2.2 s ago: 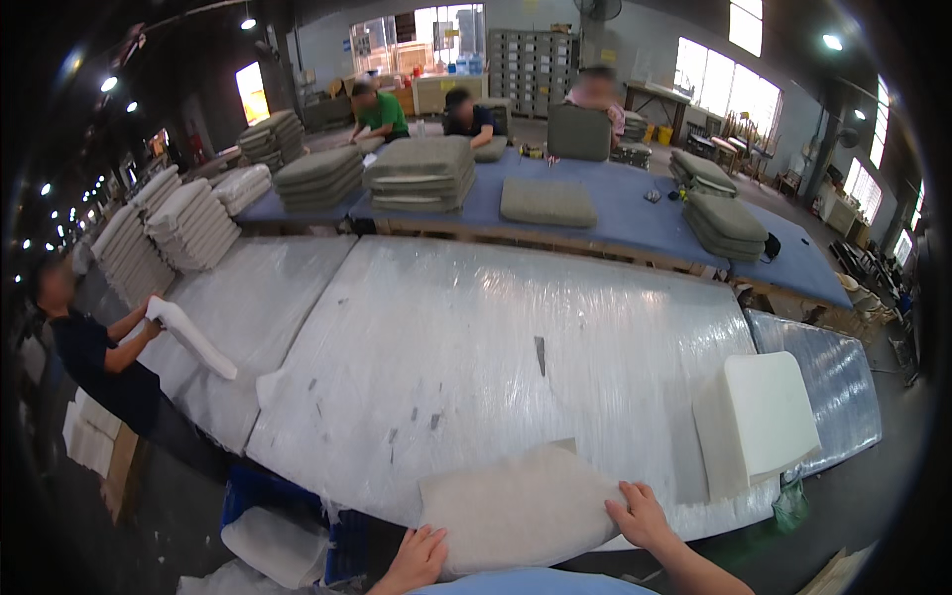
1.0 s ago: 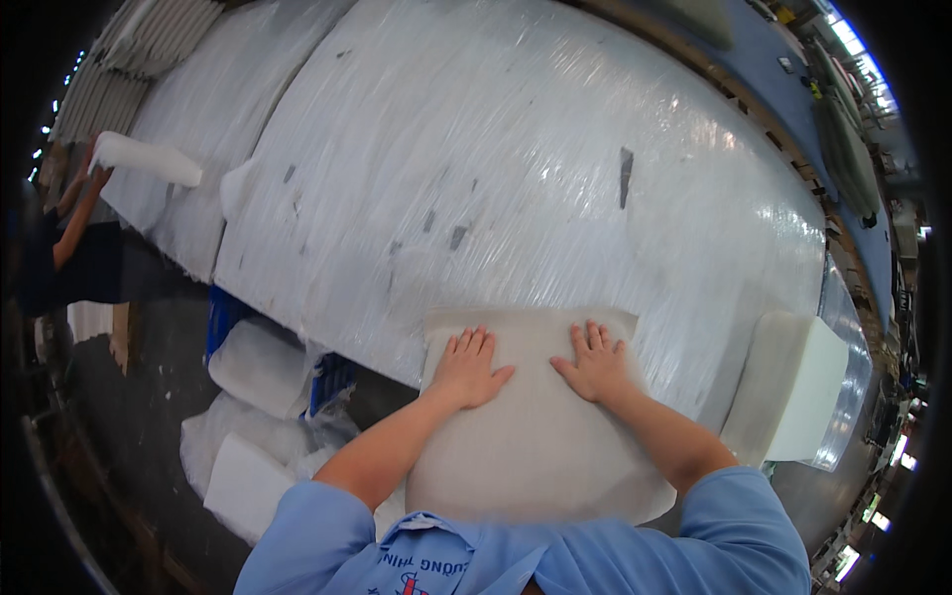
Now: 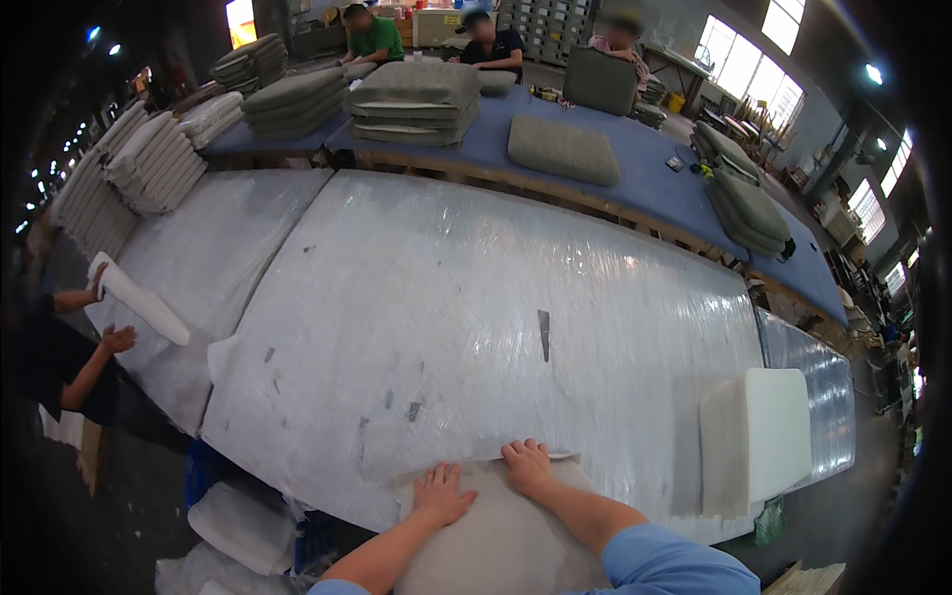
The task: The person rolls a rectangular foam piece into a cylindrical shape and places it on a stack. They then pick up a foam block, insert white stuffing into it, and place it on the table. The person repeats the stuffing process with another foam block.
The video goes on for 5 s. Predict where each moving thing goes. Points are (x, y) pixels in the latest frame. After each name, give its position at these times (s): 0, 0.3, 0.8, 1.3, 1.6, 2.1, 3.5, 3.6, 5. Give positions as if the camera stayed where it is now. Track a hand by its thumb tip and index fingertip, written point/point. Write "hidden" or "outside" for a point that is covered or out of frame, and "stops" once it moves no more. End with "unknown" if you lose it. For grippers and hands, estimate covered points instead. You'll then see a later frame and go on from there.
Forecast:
light grey fabric-covered cushion: (498, 543) (498, 541) (494, 540) (494, 555) (497, 550) (489, 553) (509, 538) (520, 539) (500, 492)
left hand: (475, 492)/(454, 462) (475, 487)/(470, 456) (463, 478)/(462, 468) (460, 468)/(458, 466) (459, 467)/(456, 465) (427, 478)/(426, 475) (430, 501)/(424, 493) (413, 552)/(419, 549) (343, 382)/(394, 385)
right hand: (507, 459)/(507, 457) (507, 464)/(509, 462) (496, 459)/(502, 464) (496, 445)/(501, 453) (493, 448)/(496, 456) (537, 437)/(542, 437) (546, 453)/(546, 446) (600, 480)/(594, 480) (637, 513)/(616, 514)

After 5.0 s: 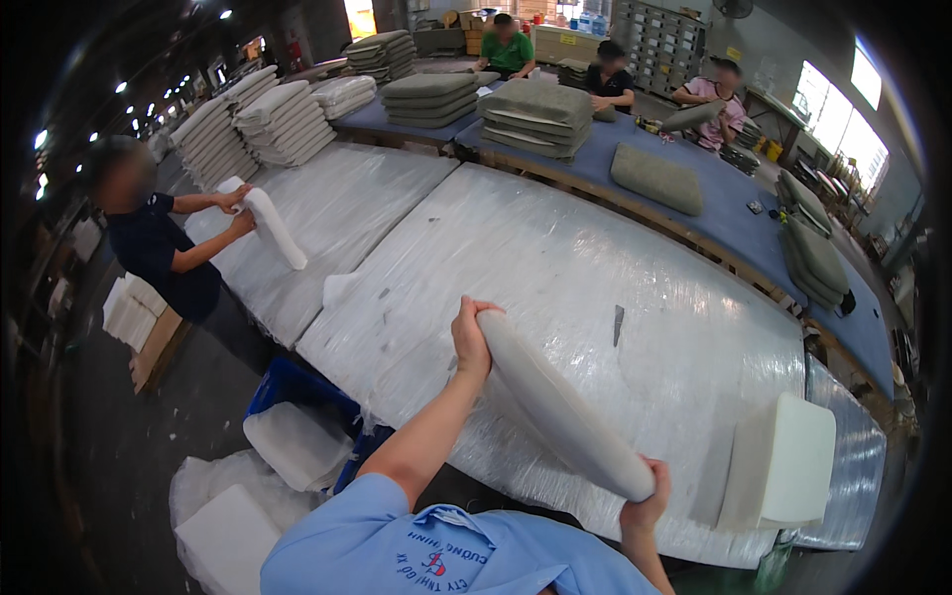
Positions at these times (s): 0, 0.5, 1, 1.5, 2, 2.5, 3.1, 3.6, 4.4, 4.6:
light grey fabric-covered cushion: (559, 408) (539, 400) (535, 408) (532, 405) (524, 401) (523, 405) (534, 404) (551, 399) stops
left hand: (464, 296)/(499, 309) (536, 412)/(514, 380) (528, 428)/(520, 387) (520, 462)/(502, 412) (521, 500)/(488, 431) (506, 460)/(493, 414) (540, 318)/(544, 305) (551, 314)/(557, 308) (572, 314)/(569, 306) (556, 316)/(552, 313)
right hand: (660, 464)/(644, 462) (569, 417)/(553, 404) (549, 427)/(550, 404) (558, 396)/(558, 375) (554, 382)/(554, 362) (564, 370)/(558, 349) (588, 313)/(581, 297) (616, 304)/(593, 290) (606, 281)/(570, 286) (609, 279)/(566, 289)

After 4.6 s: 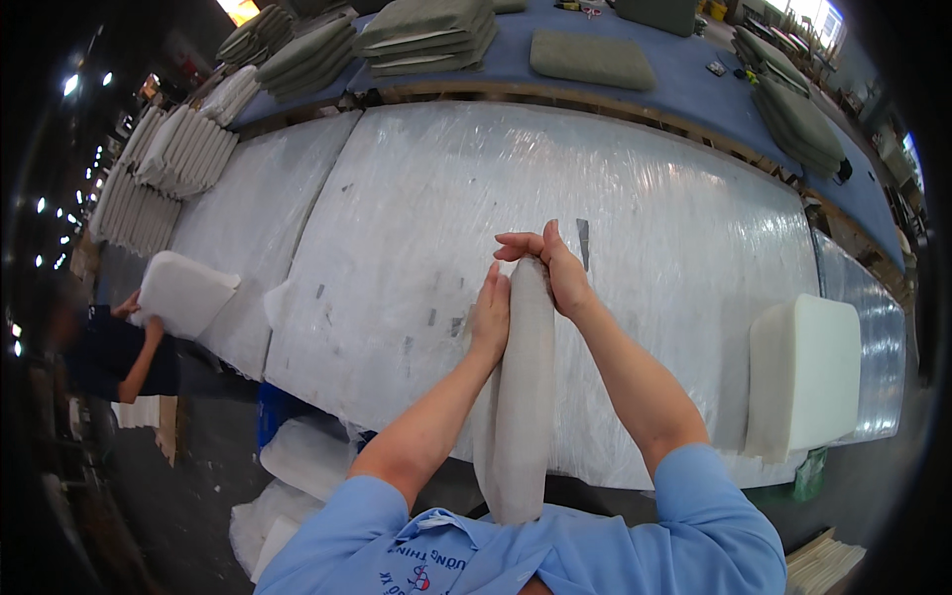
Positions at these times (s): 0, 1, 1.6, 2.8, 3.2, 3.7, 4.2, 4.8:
light grey fabric-covered cushion: (521, 390) (493, 418) (508, 468) (494, 467) (488, 466) (488, 459) (491, 472) (523, 463)
left hand: (499, 276)/(499, 267) (417, 481)/(392, 437) (521, 527)/(532, 488) (551, 519)/(567, 486) (552, 518)/(569, 486) (541, 523)/(569, 492) (551, 466)/(559, 444) (392, 489)/(407, 477)
right hand: (549, 220)/(499, 243) (648, 324)/(603, 321) (650, 463)/(633, 468) (554, 386)/(562, 392) (561, 364)/(564, 375) (557, 363)/(559, 374) (556, 365)/(557, 378) (656, 420)/(638, 432)

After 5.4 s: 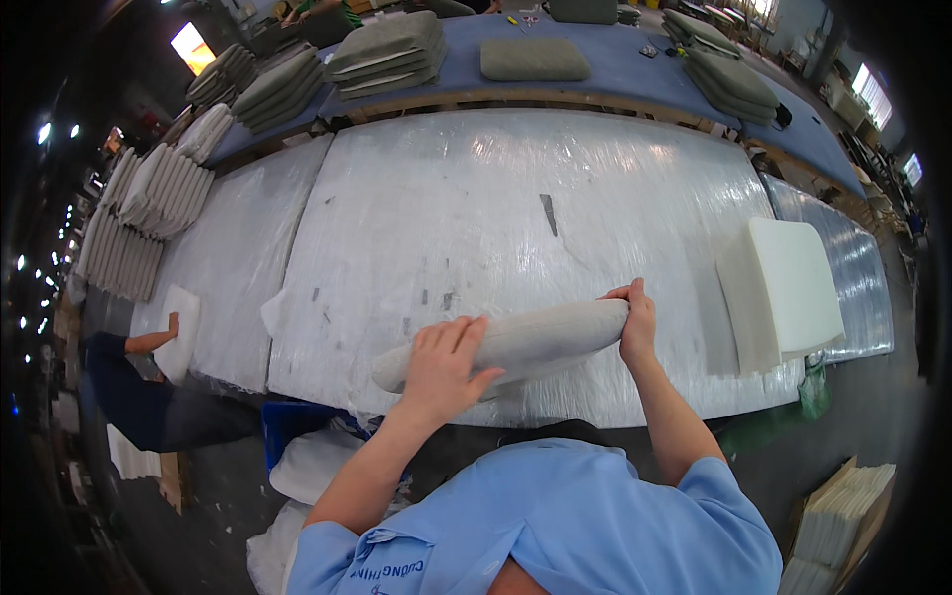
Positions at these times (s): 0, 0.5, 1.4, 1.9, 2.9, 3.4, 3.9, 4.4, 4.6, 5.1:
light grey fabric-covered cushion: (509, 345) (514, 361) (504, 354) (505, 358) (543, 355) (540, 350) (546, 344) (565, 366) (552, 382) (529, 418)
left hand: (496, 368)/(483, 319) (508, 388)/(496, 334) (581, 358)/(584, 309) (582, 348)/(578, 322) (578, 374)/(565, 350) (596, 366)/(616, 321) (603, 351)/(606, 321) (609, 381)/(599, 375) (590, 379)/(585, 381) (562, 368)/(560, 369)
right hand: (639, 276)/(606, 299) (638, 295)/(608, 318) (592, 359)/(604, 312) (594, 340)/(601, 319) (643, 335)/(617, 327) (634, 331)/(621, 311) (618, 337)/(607, 326) (640, 375)/(615, 377) (639, 376)/(612, 387) (586, 365)/(574, 368)

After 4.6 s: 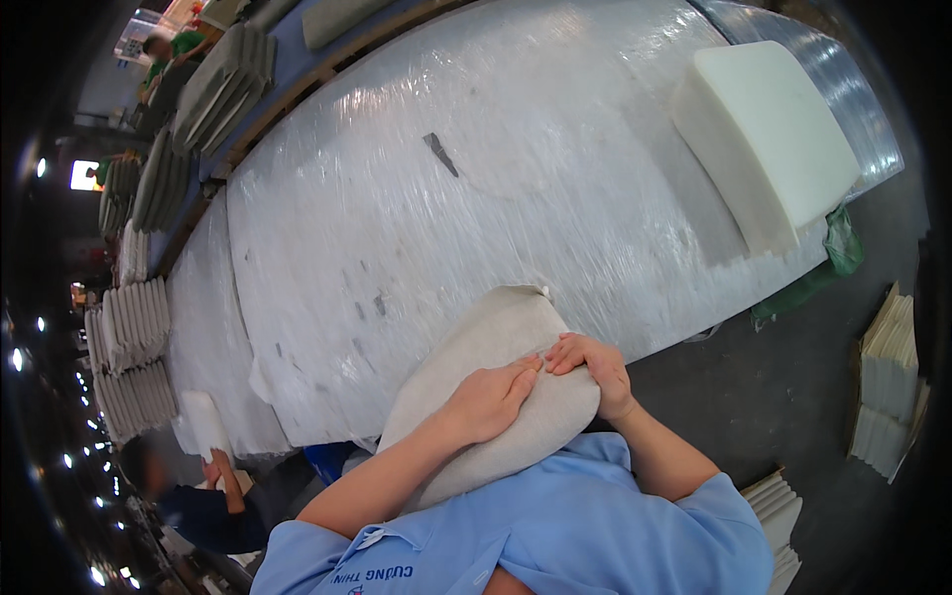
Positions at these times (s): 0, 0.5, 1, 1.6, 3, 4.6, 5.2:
light grey fabric-covered cushion: (483, 394) (499, 406) (512, 407) (506, 420) (417, 391) (388, 370) (408, 375)
left hand: (530, 375)/(536, 364) (519, 336)/(523, 331) (519, 320)/(524, 321) (490, 306)/(501, 314) (288, 417)/(306, 401) (340, 446)/(298, 365) (398, 418)/(350, 337)
right hand: (592, 356)/(564, 372) (544, 324)/(537, 327) (528, 300)/(527, 292) (514, 274)/(520, 281) (507, 380)/(518, 326) (324, 255)/(320, 245) (434, 340)/(401, 275)

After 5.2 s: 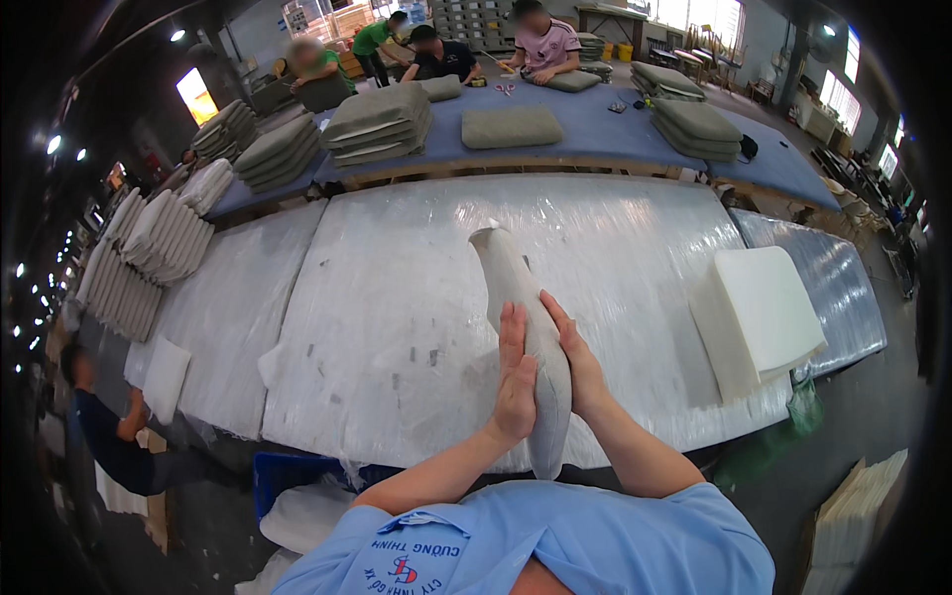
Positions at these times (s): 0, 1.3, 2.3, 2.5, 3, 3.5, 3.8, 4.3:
light grey fabric-covered cushion: (535, 345) (528, 355) (536, 354) (540, 356) (506, 360) (511, 367) (524, 365) (552, 364)
left hand: (529, 360)/(517, 306) (493, 256)/(493, 255) (498, 243)/(513, 260) (495, 243)/(510, 265) (464, 244)/(484, 265) (464, 241)/(480, 260) (478, 239)/(477, 247) (522, 220)/(514, 239)
right hand: (571, 321)/(542, 298) (513, 226)/(502, 241) (504, 220)/(523, 238) (501, 223)/(516, 234) (474, 224)/(490, 238) (475, 226)/(485, 235) (501, 222)/(496, 243) (530, 233)/(521, 245)

